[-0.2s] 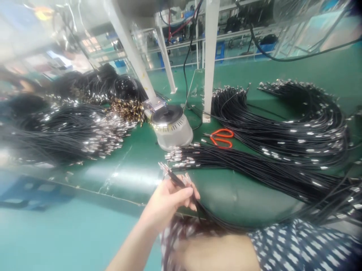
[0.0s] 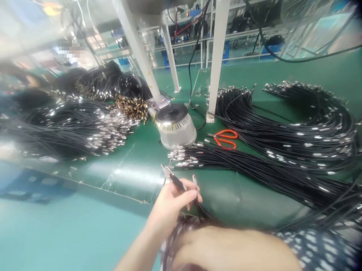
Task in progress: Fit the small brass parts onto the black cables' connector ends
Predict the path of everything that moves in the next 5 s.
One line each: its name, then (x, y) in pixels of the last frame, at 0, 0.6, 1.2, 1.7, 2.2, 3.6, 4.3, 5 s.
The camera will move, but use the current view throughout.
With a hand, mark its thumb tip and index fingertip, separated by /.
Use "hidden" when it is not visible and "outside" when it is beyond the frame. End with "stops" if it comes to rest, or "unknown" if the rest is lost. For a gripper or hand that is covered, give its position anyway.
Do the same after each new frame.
bunch of black cables with metal connectors: (203, 213) (200, 223) (199, 225) (208, 231) (210, 235) (210, 238) (209, 236) (207, 234)
small brass-colored tape strip: hidden hidden (172, 141) (203, 199) (202, 201) (204, 205) (204, 203) (201, 201)
left hand: (198, 190)/(197, 191) (199, 194)/(195, 197) (195, 194)/(193, 199) (202, 204)/(201, 208) (203, 207)/(200, 210) (204, 210)/(201, 216) (204, 210)/(203, 215) (202, 200)/(202, 218)
right hand: outside (177, 140)/(179, 148) (172, 144)/(178, 148) (203, 204)/(213, 205) (204, 209)/(214, 209) (204, 212)/(212, 211) (203, 209)/(213, 210) (207, 210)/(211, 210)

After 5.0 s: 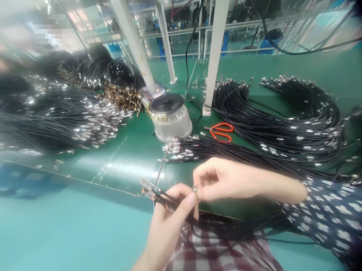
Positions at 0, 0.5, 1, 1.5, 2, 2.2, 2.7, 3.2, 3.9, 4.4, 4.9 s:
bunch of black cables with metal connectors: (201, 224) (198, 221) (195, 218) (196, 221) (196, 220) (195, 221) (194, 214) (197, 203) (190, 206) (190, 220) (193, 219)
small brass-colored tape strip: (196, 193) (190, 190) (190, 189) (189, 187) (186, 186) (186, 187) (187, 184) hidden hidden hidden hidden
left hand: (197, 192)/(196, 210) (189, 186)/(190, 202) (190, 192)/(189, 203) (189, 188)/(191, 198) (191, 191)/(191, 203) (189, 189)/(192, 208) (187, 184)/(191, 191) (191, 200)/(190, 180) (197, 193)/(189, 190) (200, 198)/(191, 199) (195, 196)/(189, 197)
right hand: (202, 201)/(205, 201) (190, 191)/(195, 192) (189, 191)/(199, 195) (188, 183)/(193, 189) (182, 187)/(188, 193) (182, 187)/(187, 192) (184, 176)/(186, 183) (170, 269)/(153, 252) (174, 270)/outside (165, 121)/(165, 126) (159, 133)/(164, 141)

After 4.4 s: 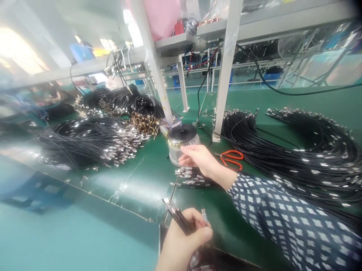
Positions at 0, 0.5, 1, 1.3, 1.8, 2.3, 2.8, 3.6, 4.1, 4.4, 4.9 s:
bunch of black cables with metal connectors: (205, 254) (207, 253) (217, 260) (217, 261) (217, 256) (218, 257) (220, 260) (217, 256) (220, 260) stops
small brass-colored tape strip: hidden (181, 158) (220, 223) (221, 228) (212, 218) (214, 222) (212, 222) (212, 219) stops
left hand: (214, 228)/(205, 229) (209, 226)/(203, 227) (214, 226)/(212, 221) (213, 226)/(212, 231) (212, 222)/(211, 220) (215, 228)/(209, 230) (218, 231)/(212, 235) (210, 215)/(213, 230) (215, 224)/(212, 234) (213, 224)/(213, 236) (216, 225)/(213, 230)
right hand: (182, 147)/(181, 152) (179, 160)/(183, 167) (214, 208)/(225, 233) (211, 212)/(227, 237) (216, 217)/(218, 226) (214, 225)/(221, 228) (210, 225)/(219, 228) (211, 217)/(218, 229) (210, 219)/(217, 228) (210, 219)/(215, 226) (210, 216)/(217, 224)

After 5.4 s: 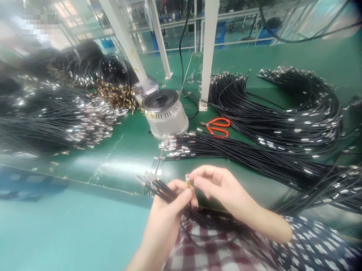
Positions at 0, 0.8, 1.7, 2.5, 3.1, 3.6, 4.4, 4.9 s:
bunch of black cables with metal connectors: (198, 218) (199, 218) (199, 219) (196, 222) (183, 199) (187, 213) (181, 216) (176, 214)
left hand: (193, 189)/(191, 198) (192, 188)/(190, 196) (198, 190)/(190, 195) (194, 185)/(191, 201) (175, 175)/(176, 176) (180, 190)/(185, 192) (180, 180)/(183, 183) (176, 180)/(176, 185)
right hand: (191, 178)/(189, 183) (187, 181)/(194, 188) (186, 170)/(188, 179) (182, 179)/(188, 187) (168, 258)/(164, 238) (173, 169)/(170, 172) (159, 171)/(172, 184) (164, 128)/(165, 130)

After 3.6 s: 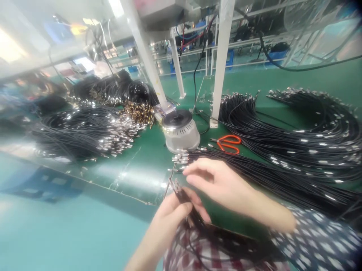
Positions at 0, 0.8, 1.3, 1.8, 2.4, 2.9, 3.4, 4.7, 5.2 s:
bunch of black cables with metal connectors: (200, 226) (194, 228) (190, 226) (187, 225) (193, 229) (198, 234) (197, 229) (198, 231) (198, 232)
small brass-colored tape strip: hidden hidden hidden (170, 133) (202, 200) (201, 197) (196, 195) (190, 193) (190, 193)
left hand: (193, 202)/(198, 205) (194, 192)/(196, 196) (190, 192)/(190, 198) (190, 193)/(189, 198) (191, 194)/(196, 198) (196, 200)/(195, 207) (195, 195)/(195, 197) (198, 197)/(196, 207) (198, 197)/(195, 206)
right hand: (189, 181)/(185, 183) (176, 181)/(187, 195) (181, 143)/(181, 144) (169, 130)/(169, 135) (194, 177)/(208, 208) (195, 184)/(210, 208) (199, 193)/(201, 202) (191, 191)/(197, 197) (192, 191)/(197, 196)

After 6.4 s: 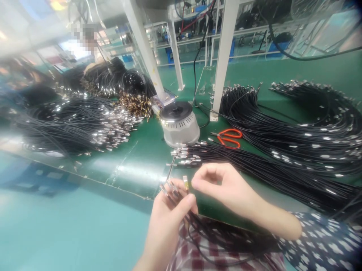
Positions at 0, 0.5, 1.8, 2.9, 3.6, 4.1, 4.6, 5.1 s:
bunch of black cables with metal connectors: (198, 226) (198, 222) (196, 224) (187, 230) (180, 212) (181, 212) (183, 215) (191, 236)
small brass-colored tape strip: hidden hidden hidden hidden hidden hidden (175, 146) (202, 198)
left hand: (194, 191)/(188, 191) (194, 186)/(194, 195) (192, 183)/(195, 190) (194, 197)/(192, 203) (190, 192)/(185, 199) (190, 193)/(185, 200) (187, 191)/(186, 196) (198, 193)/(194, 199)
right hand: (192, 183)/(196, 190) (184, 183)/(195, 189) (186, 180)/(188, 184) (182, 202)/(182, 209) (166, 126)/(164, 130) (169, 112)/(164, 115) (174, 135)/(176, 153) (190, 179)/(210, 207)

